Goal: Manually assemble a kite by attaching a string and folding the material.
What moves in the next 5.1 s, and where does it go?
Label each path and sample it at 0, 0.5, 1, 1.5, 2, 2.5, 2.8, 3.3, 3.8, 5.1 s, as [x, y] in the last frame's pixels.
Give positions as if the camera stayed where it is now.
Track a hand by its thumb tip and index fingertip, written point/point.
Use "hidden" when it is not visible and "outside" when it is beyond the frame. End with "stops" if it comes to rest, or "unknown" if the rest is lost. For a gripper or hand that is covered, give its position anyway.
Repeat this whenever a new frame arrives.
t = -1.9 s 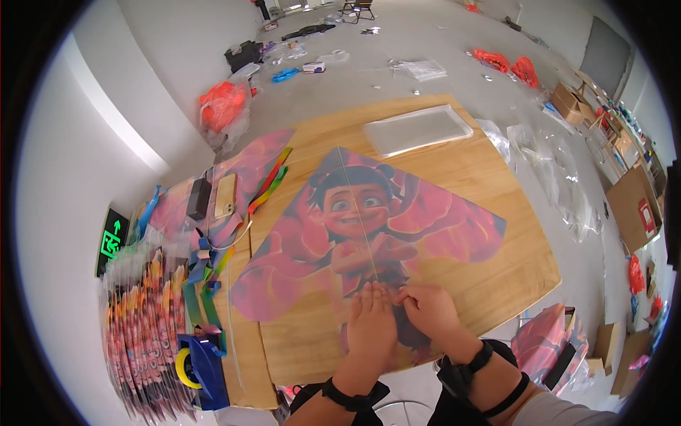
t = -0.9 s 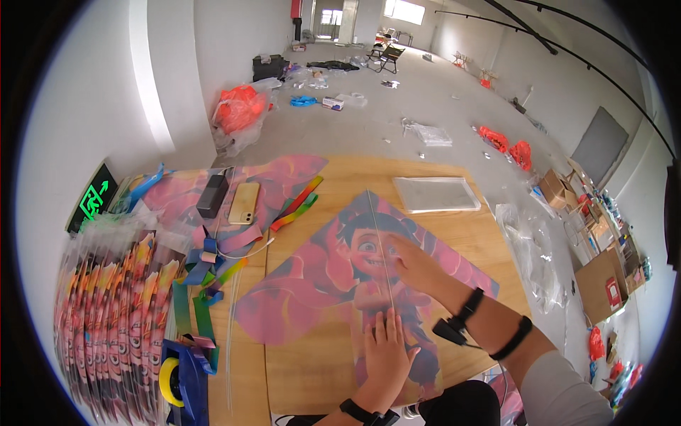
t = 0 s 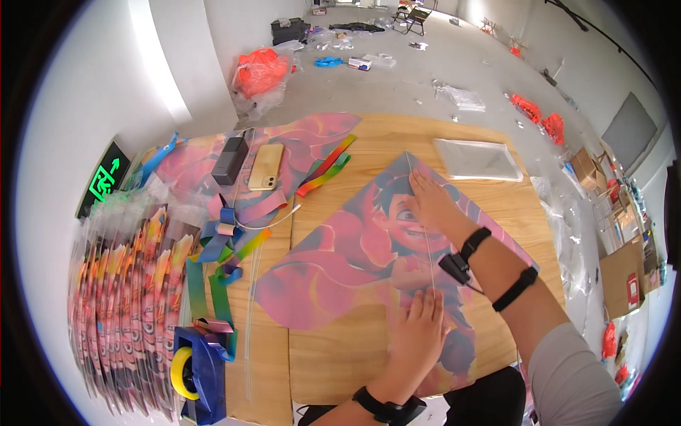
pink cartoon-print kite: [419, 256] [418, 257] [425, 265] [409, 263] [428, 281] [413, 271] [419, 266] [447, 277] [473, 288] [543, 381]
left hand: [445, 325]/[436, 293] [421, 307]/[418, 300] [392, 307]/[394, 299] [368, 362]/[357, 353] [377, 363]/[364, 365] [372, 366]/[364, 367] [375, 348]/[375, 343] [369, 319]/[383, 303] [433, 228]/[453, 223] outside
right hand: [408, 199]/[413, 177] [421, 280]/[423, 252] [430, 377]/[426, 355] outside outside outside outside [486, 424]/[481, 424] [484, 423]/[480, 422] [531, 400]/[515, 394]

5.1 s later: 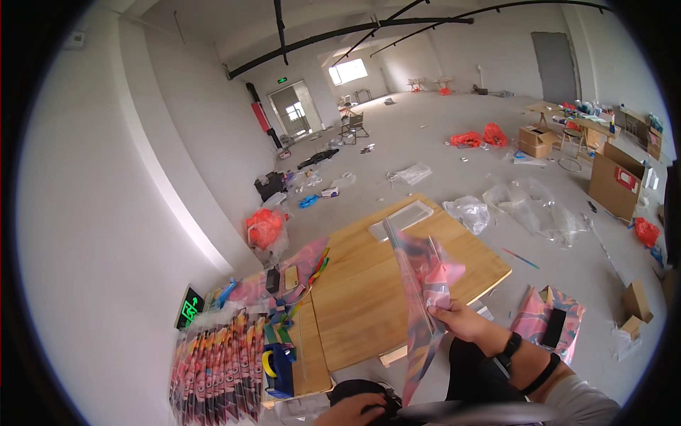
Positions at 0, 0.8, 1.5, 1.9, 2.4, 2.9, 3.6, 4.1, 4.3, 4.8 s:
pink cartoon-print kite: [424, 293] [405, 327] [378, 342] [386, 363] [404, 365] [418, 387] stops
left hand: [378, 411]/[384, 403] [344, 310]/[338, 289] [293, 302]/[292, 300] [345, 310]/[322, 311] [384, 341]/[355, 332] [383, 347]/[376, 340] [373, 352]/[373, 348] [374, 343]/[368, 342] [359, 336]/[363, 340] [367, 345]/[367, 347]
right hand: [431, 308]/[424, 311] [459, 368]/[444, 364] [463, 313]/[465, 301] [391, 359]/[381, 321] [410, 346]/[410, 338] [400, 357]/[400, 350] [390, 362]/[394, 356] [390, 358]/[398, 355] [392, 358]/[400, 354] [392, 367]/[396, 360]

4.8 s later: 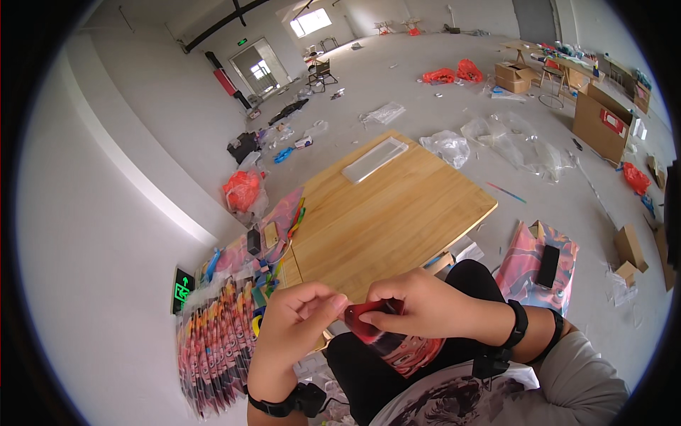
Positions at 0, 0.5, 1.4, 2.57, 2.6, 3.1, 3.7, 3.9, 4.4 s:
pink cartoon-print kite: [402, 345] [397, 347] [397, 349] [404, 278] [405, 278] [430, 262] [384, 212] [383, 241] [375, 271]
left hand: [340, 300]/[342, 302] [340, 305]/[339, 305] [359, 310]/[344, 312] [447, 317]/[425, 281] [454, 318]/[430, 281] [448, 305]/[430, 292] [344, 249]/[351, 251] [334, 263]/[339, 266] [337, 277]/[333, 269]
right hand: [372, 322]/[376, 314] [369, 322]/[376, 314] [372, 324]/[374, 316] [419, 244]/[421, 240] [420, 242]/[422, 239] [456, 198]/[449, 202] [383, 172]/[376, 165] [395, 253]/[383, 236] [419, 279]/[411, 265]

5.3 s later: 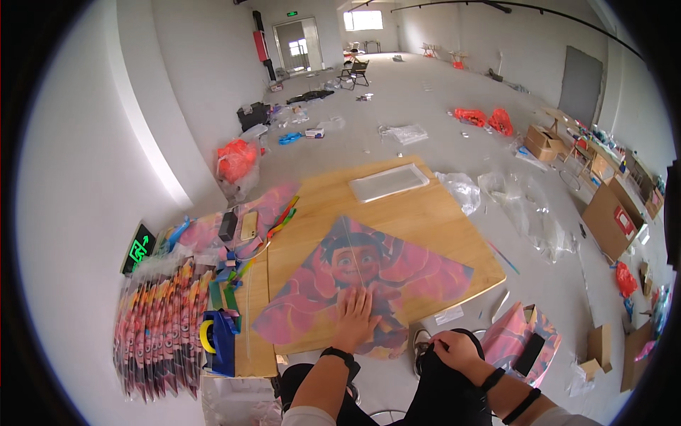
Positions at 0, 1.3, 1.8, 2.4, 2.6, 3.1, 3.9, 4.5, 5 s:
thin white kite rod: hidden [248, 308] [250, 305] [377, 302] [388, 293] [378, 291] [376, 279] stops
left hand: [379, 317]/[368, 292] [256, 349]/[250, 353] [252, 351]/[250, 355] [346, 368]/[350, 380] [378, 355]/[381, 365] [385, 343]/[391, 351] [379, 310]/[378, 289] [380, 308]/[375, 288] [385, 310]/[383, 290]
right hand: [437, 344]/[432, 342] [430, 337]/[430, 337] [432, 337]/[430, 336] [423, 345]/[422, 341] [406, 343]/[406, 344] [385, 339]/[383, 345] [382, 341]/[384, 344] [384, 351]/[384, 353] [387, 346]/[389, 348]

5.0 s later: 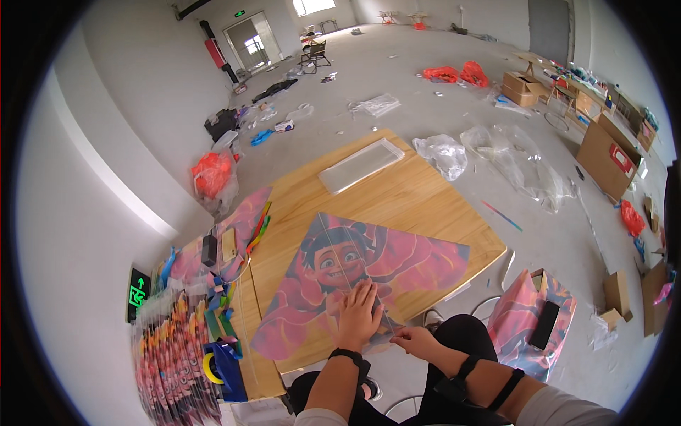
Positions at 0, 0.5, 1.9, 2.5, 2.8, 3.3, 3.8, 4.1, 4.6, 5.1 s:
small strip of clear tape: hidden hidden hidden hidden hidden hidden hidden hidden [227, 389] [233, 401]
left hand: [380, 306]/[374, 285] [378, 305]/[370, 284] [374, 307]/[372, 286] [374, 309]/[374, 285] [374, 310]/[373, 285] [257, 368]/[244, 360] [228, 375]/[234, 378] [221, 374]/[229, 379] [221, 386]/[227, 386] [229, 402]/[233, 401]
right hand: [391, 341]/[394, 342] [388, 334]/[392, 337] [388, 334]/[390, 338] [387, 340]/[390, 344] [386, 354]/[391, 355] [438, 338]/[435, 344] [433, 350]/[432, 349] [431, 348]/[430, 348] [436, 344]/[435, 344] [434, 343]/[435, 343]

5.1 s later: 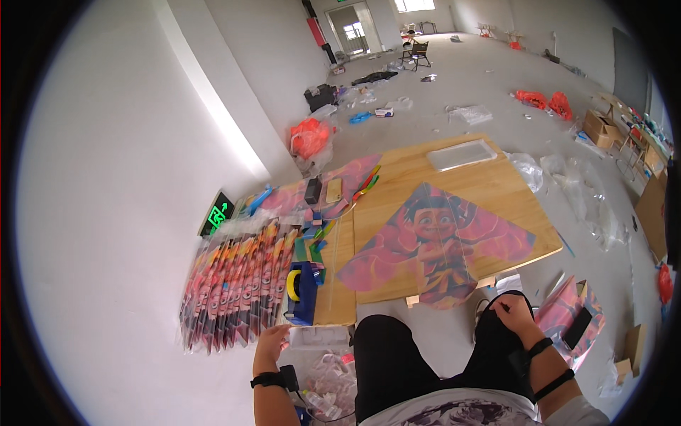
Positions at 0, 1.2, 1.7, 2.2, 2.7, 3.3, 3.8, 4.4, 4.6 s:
small strip of clear tape: [289, 327] [425, 319] [449, 308] [469, 275] [454, 231] stops
left hand: [287, 326]/[289, 327] [418, 326]/[417, 323] [437, 311]/[433, 307] [456, 278]/[450, 266] [448, 232]/[438, 220] stops
right hand: [495, 306]/[494, 308] [432, 320]/[432, 312] [459, 317]/[466, 312] [477, 274]/[482, 272] [462, 230]/[467, 231] [460, 235]/[465, 236] [461, 235]/[466, 236] [461, 236]/[466, 233] [466, 232]/[471, 226]

